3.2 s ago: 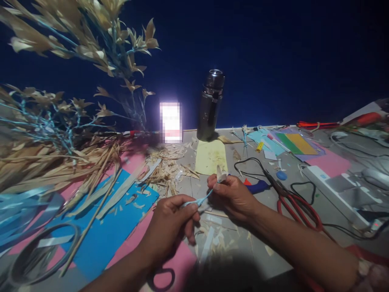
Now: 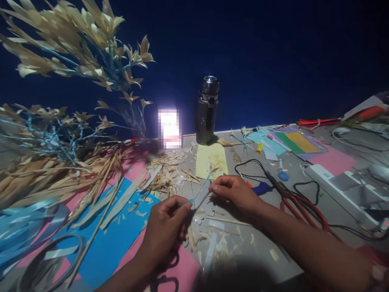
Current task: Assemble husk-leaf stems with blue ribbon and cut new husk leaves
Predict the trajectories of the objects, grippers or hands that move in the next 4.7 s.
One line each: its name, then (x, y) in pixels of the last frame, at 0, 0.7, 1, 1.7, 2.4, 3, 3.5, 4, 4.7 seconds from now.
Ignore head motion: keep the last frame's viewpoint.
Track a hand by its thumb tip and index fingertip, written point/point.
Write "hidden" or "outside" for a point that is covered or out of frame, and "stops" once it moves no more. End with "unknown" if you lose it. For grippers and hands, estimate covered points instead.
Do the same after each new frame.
blue ribbon-wrapped stem with husk flower: (202, 186) (200, 179) (196, 175) (195, 178) (196, 179) (196, 178) (199, 180) (215, 196) (216, 193)
blue hot glue gun: (259, 189) (242, 193) (247, 194) (219, 206) (217, 206) (243, 181) (241, 192) (250, 195) (250, 195)
left hand: (195, 202)/(191, 212) (190, 199)/(185, 204) (186, 195)/(182, 200) (185, 197)/(183, 203) (186, 198)/(183, 205) (187, 196)/(184, 205) (189, 196)/(184, 208) (201, 213)/(196, 226) (202, 212)/(201, 220)
right hand: (209, 189)/(212, 194) (257, 193)/(244, 186) (253, 196)/(242, 188) (220, 206)/(221, 207) (218, 210)/(224, 209) (254, 187)/(249, 184) (256, 196)/(241, 187) (215, 202)/(206, 191) (209, 192)/(216, 197)

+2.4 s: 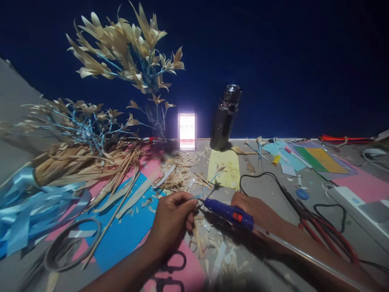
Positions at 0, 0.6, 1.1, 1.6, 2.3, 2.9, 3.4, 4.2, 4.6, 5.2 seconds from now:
blue ribbon-wrapped stem with husk flower: (210, 182) (211, 182) (213, 184) (230, 203) (230, 200) (227, 202) (232, 199) (231, 201) stops
blue hot glue gun: (231, 214) (258, 193) (256, 203) (274, 208) stops
left hand: (199, 200)/(195, 207) (201, 198)/(196, 207) (203, 199)/(197, 211) (216, 218)/(209, 231) (215, 217)/(213, 225) (211, 213)/(209, 226) (214, 220)/(215, 230) (212, 221)/(212, 232) (212, 221)/(211, 235) (219, 218)/(209, 233)
right hand: (229, 218)/(236, 218) (269, 200)/(263, 197) (271, 210)/(255, 198) (230, 209)/(220, 196) (224, 197)/(230, 205) (224, 202)/(222, 205) (223, 199)/(232, 211) (223, 203)/(230, 211) (222, 203)/(233, 214) (224, 210)/(218, 207)

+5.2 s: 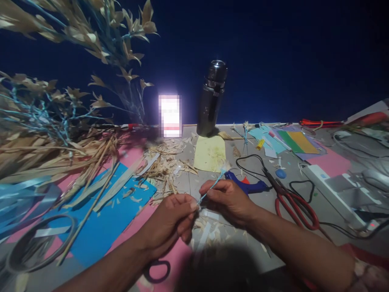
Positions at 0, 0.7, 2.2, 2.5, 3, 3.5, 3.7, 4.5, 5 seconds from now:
blue ribbon-wrapped stem with husk flower: (212, 187) (213, 187) (160, 150) (163, 159) (167, 159) (169, 160) (167, 160) (166, 161) (186, 173)
left hand: (202, 202)/(192, 217) (200, 208)/(197, 217) (163, 171)/(151, 181) (157, 177)/(145, 190) (159, 184)/(151, 192) (162, 181)/(154, 191) (161, 180)/(153, 190) (158, 181)/(152, 193) (177, 201)/(175, 206)
right hand: (207, 194)/(201, 192) (204, 192)/(213, 200) (213, 180)/(222, 195) (205, 195)/(207, 202) (221, 214)/(224, 213) (213, 198)/(217, 201) (191, 225)/(191, 227) (197, 193)/(196, 199) (196, 197)/(196, 195)

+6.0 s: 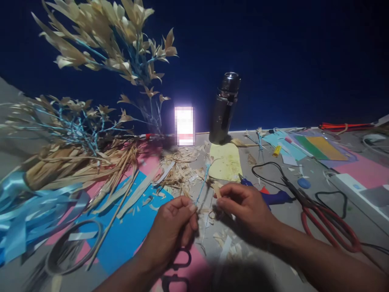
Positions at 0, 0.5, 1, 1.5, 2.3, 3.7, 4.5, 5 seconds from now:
blue ribbon-wrapped stem with husk flower: (203, 183) (212, 188) (211, 192) (209, 192) (205, 189) (213, 198) (209, 194) (210, 191)
small dried husk strip: (217, 191) (205, 203) (201, 211) (206, 207) (211, 193) (202, 212) (204, 201) (199, 209)
left hand: (198, 204)/(193, 221) (200, 211)/(195, 222) (196, 216)/(194, 229) (199, 216)/(194, 227) (201, 213)/(192, 236) (191, 222)/(189, 244) (189, 219)/(190, 229) (197, 209)/(191, 226)
right hand: (216, 203)/(216, 206) (208, 208)/(212, 213) (207, 213)/(213, 219) (209, 209)/(215, 216) (211, 199)/(215, 204) (206, 218)/(211, 223) (210, 204)/(213, 208) (210, 205)/(210, 209)

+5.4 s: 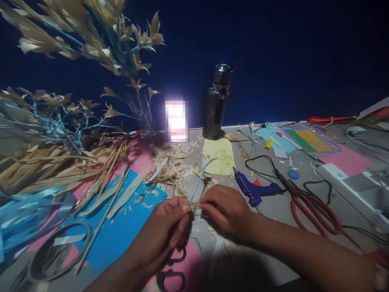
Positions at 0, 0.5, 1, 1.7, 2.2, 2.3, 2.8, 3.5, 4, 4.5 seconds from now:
blue ribbon-wrapped stem with husk flower: (199, 182) (193, 179) (213, 189) (211, 194) (221, 185) (223, 181) (243, 169) (257, 148) (245, 155) (237, 164)
left hand: (193, 202)/(182, 228) (189, 201)/(178, 223) (196, 210)/(197, 224) (200, 216)/(195, 227) unknown
right hand: (205, 200)/(204, 206) (211, 197)/(206, 199) (210, 189)/(209, 194) (204, 203)/(206, 206) (213, 192)/(218, 196) (216, 187)/(220, 192) (245, 166)/(244, 174) (255, 149)/(249, 154) (245, 154)/(242, 160) (236, 166)/(234, 173)

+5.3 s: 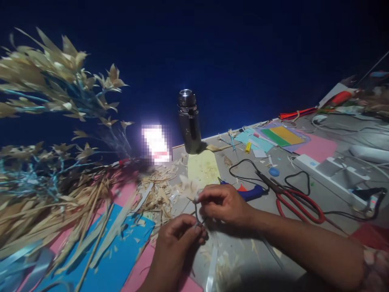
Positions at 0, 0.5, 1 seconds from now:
blue ribbon-wrapped stem with husk flower: (196, 209) (180, 209) (174, 200)
left hand: (203, 225)/(198, 232) (186, 214)/(183, 216) (183, 209)/(178, 212)
right hand: (198, 211)/(196, 208) (205, 188)/(217, 202) (198, 201)/(204, 210)

